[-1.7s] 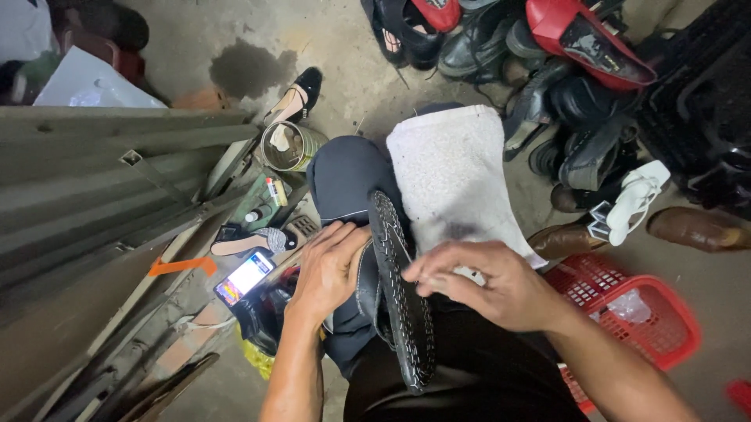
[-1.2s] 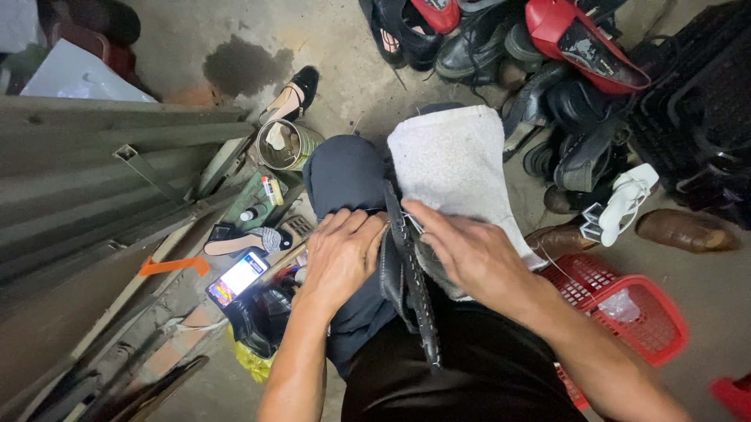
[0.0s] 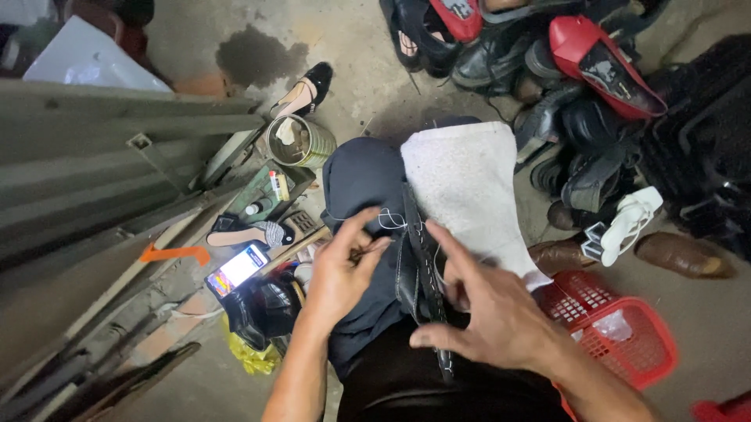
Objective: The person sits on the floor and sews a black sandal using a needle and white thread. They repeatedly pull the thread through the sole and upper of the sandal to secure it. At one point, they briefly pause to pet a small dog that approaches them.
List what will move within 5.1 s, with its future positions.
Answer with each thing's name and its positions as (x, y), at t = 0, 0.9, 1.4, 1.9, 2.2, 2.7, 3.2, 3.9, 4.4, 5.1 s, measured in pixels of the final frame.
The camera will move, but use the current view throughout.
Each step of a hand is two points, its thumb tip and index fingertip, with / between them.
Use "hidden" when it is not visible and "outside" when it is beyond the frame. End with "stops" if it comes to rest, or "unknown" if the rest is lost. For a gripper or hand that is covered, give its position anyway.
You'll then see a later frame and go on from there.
black sandal with white stitching: (424, 279) (444, 270) (455, 275) (441, 275) (441, 275) (441, 275) (439, 272) (492, 251) (509, 240) (517, 243)
sewing awl needle: (361, 250) (394, 251) (412, 240) (195, 282) (273, 270) (397, 251) (412, 254) hidden hidden (436, 225)
white thread: (391, 220) (401, 229) (421, 231) (394, 230) (399, 228) (400, 233) (439, 241) (407, 231) stops
left hand: (385, 246)/(380, 217) (393, 243)/(382, 260) (414, 241)/(413, 237) (225, 267)/(230, 291) (299, 240)/(295, 235) (392, 243)/(401, 235) (400, 249)/(410, 245) (388, 259)/(391, 222) (418, 262)/(433, 244) (411, 255)/(437, 233)
right hand: (417, 331)/(436, 222) (462, 308)/(461, 253) (478, 316)/(478, 264) (570, 234)/(568, 215) (500, 235)/(507, 207) (494, 238)/(489, 253) (487, 255)/(490, 277) (553, 291)/(544, 293) (582, 251)/(566, 267) (537, 294)/(537, 255)

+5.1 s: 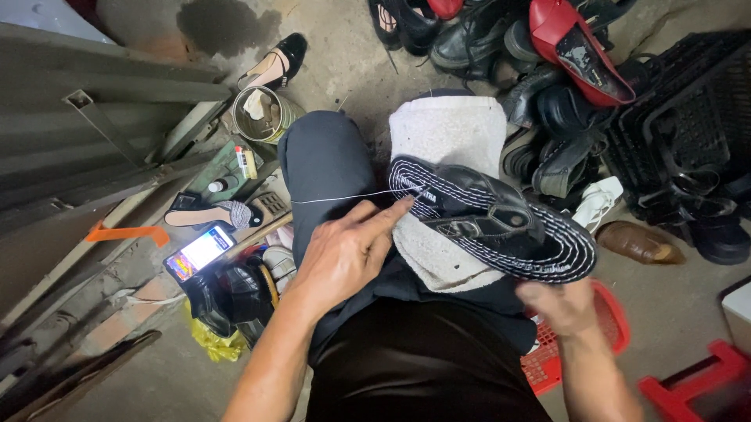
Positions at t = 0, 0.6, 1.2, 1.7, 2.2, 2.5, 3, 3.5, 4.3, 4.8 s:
black sandal with white stitching: (490, 220) (455, 236) (374, 281) (373, 280) (379, 276) (386, 273) (391, 273) (384, 273) (384, 269) (399, 263)
sewing awl needle: (411, 199) hidden hidden hidden hidden hidden (372, 221) (339, 226) (331, 253) (365, 250)
white thread: (375, 193) (375, 193) (412, 220) (398, 246) (386, 228) (389, 225) (403, 222) (359, 205) stops
left hand: (384, 229)/(411, 207) (393, 210)/(417, 205) (355, 224)/(365, 225) (355, 224)/(363, 229) (365, 225)/(361, 231) (372, 221)/(360, 231) (383, 229)/(356, 232) (358, 231)/(328, 233) (351, 253)/(356, 249) (388, 253)/(395, 247)
right hand: (508, 270)/(509, 232) (446, 258)/(461, 214) (446, 257)/(440, 245) (409, 259)/(402, 256) (401, 236)/(387, 219) (406, 243)/(395, 219) (421, 244)/(409, 209) (411, 235)/(365, 209) (452, 316)/(459, 319) (399, 374)/(405, 262)

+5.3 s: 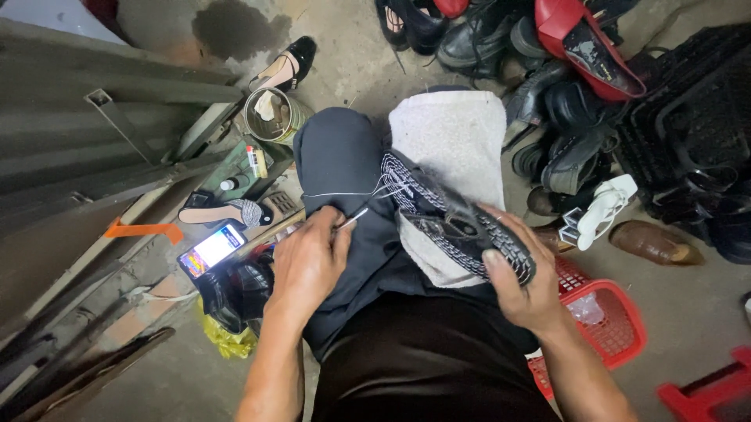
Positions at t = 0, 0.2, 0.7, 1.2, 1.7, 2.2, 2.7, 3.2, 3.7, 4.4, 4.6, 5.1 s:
black sandal with white stitching: (455, 218) (462, 214) (461, 217) (443, 229) (462, 210) (449, 210) (384, 229) (384, 229) (391, 230) (402, 230) (398, 231) (443, 221)
sewing awl needle: (350, 220) (363, 226) (392, 204) (375, 241) (396, 192) (352, 203) hidden hidden hidden (384, 229) (383, 229) (381, 218)
white thread: (378, 192) (378, 192) (378, 192) (382, 197) (397, 181) (377, 181) (348, 184) (354, 192) (395, 211) (407, 233) (322, 206) (322, 206)
left hand: (350, 227)/(345, 224) (370, 225)/(366, 222) (403, 206)/(404, 207) (395, 229)/(381, 251) (392, 187)/(388, 183) (367, 205)/(365, 217) (133, 223)/(151, 239) (348, 202)/(346, 183) (363, 206)/(366, 201) (370, 237)/(384, 226) (365, 242)/(378, 236) (391, 217)/(394, 201)
right hand: (480, 252)/(478, 213) (505, 236)/(495, 206) (497, 250)/(493, 215) (460, 262)/(458, 221) (506, 236)/(501, 203) (477, 246)/(479, 210) (664, 183)/(642, 175) (413, 195)/(413, 169) (435, 276)/(447, 294) (413, 334)/(430, 247) (407, 335)/(422, 261) (479, 270)/(480, 242)

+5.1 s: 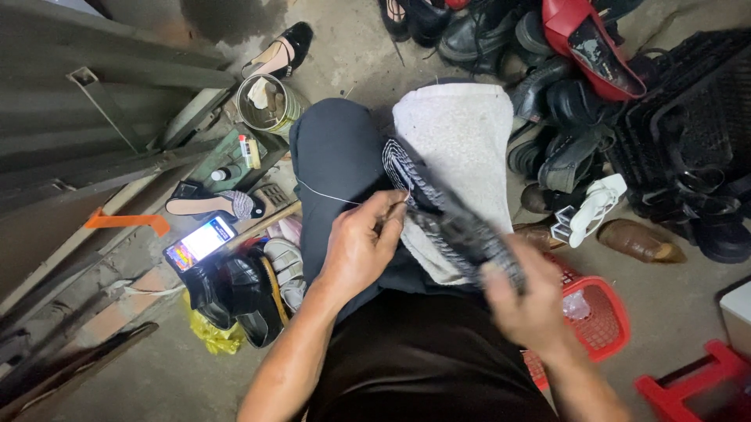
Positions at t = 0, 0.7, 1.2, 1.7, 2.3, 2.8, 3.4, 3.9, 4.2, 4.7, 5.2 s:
black sandal with white stitching: (451, 217) (473, 202) (470, 200) (467, 199) (465, 207) (464, 205) (491, 204) (487, 203) stops
sewing awl needle: (390, 213) (396, 212) (391, 223) (377, 219) (381, 216) (381, 217) (375, 216) (392, 222) (395, 220) (401, 207) (413, 205)
left hand: (400, 212)/(404, 195) (397, 224)/(405, 192) (399, 227)/(410, 204) (386, 225)/(395, 201) (387, 225)/(396, 203) (388, 220)/(395, 200) (385, 221)/(393, 193) (404, 227)/(417, 204) (405, 226)/(414, 205) (395, 220)/(408, 199) (400, 227)/(416, 209)
right hand: (489, 268)/(489, 239) (543, 214)/(530, 223) (539, 211)/(529, 220) (536, 208)/(526, 218) (498, 228)/(496, 228) (504, 223)/(501, 226) (544, 209)/(537, 215) (544, 209)/(540, 211) (539, 205)/(534, 208) (539, 206)/(533, 212) (540, 208)/(533, 214)

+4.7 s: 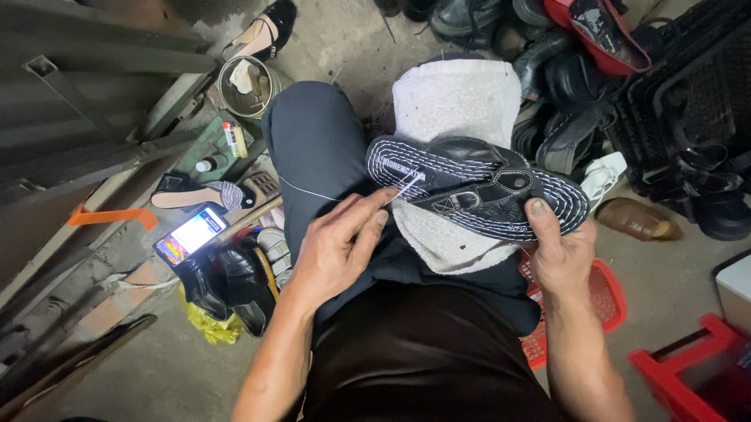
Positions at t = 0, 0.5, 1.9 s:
black sandal with white stitching: (476, 188) (478, 188) (434, 217)
left hand: (385, 214)/(398, 190) (390, 220)/(407, 200) (357, 213)/(386, 186)
right hand: (537, 193)/(530, 199) (537, 195)/(531, 201) (437, 252)/(442, 200)

